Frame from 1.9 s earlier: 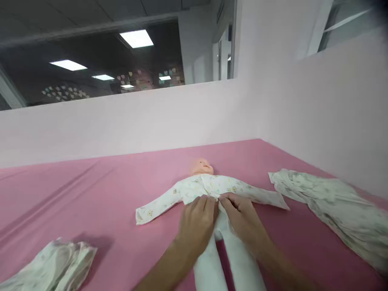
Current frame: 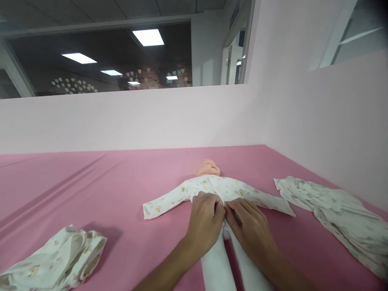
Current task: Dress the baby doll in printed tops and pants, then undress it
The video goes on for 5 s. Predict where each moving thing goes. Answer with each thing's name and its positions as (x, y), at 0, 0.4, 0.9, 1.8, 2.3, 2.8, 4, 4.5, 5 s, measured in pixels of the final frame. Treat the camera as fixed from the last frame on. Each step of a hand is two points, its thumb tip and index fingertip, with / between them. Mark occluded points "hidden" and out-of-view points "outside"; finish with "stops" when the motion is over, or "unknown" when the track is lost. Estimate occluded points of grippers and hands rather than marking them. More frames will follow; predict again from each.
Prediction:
printed long-sleeved baby top: (216, 188) (216, 188) (220, 196) (218, 187) (219, 187) (217, 187) (231, 215) stops
printed baby pants: (62, 259) (62, 259) (62, 259) (62, 259) (62, 259) (62, 259) (88, 240) (186, 242) outside
left hand: (218, 202)/(220, 215) (216, 204)/(220, 213) (210, 240)/(215, 220) (183, 202)/(188, 201) (183, 211)/(188, 213) (177, 206)/(186, 202) (78, 242)/(75, 262) (177, 233)/(153, 198) unknown
right hand: (228, 209)/(227, 215) (227, 212)/(224, 214) (249, 241)/(241, 223) (243, 196)/(250, 205) unknown

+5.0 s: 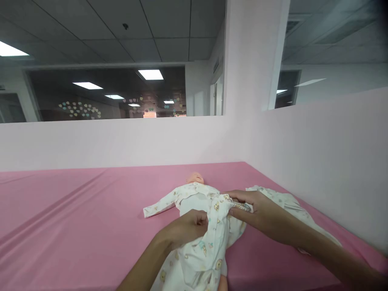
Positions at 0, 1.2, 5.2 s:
printed baby pants: (206, 242) (209, 244) (209, 227)
right hand: (229, 207)/(222, 211) (216, 197)/(210, 203) unknown

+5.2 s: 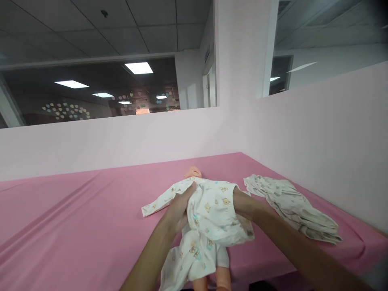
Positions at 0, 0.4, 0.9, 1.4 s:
printed baby pants: (207, 225) (212, 232) (212, 236) hidden
left hand: (196, 183)/(204, 185) (216, 203)/(221, 198) (216, 210)/(219, 203) unknown

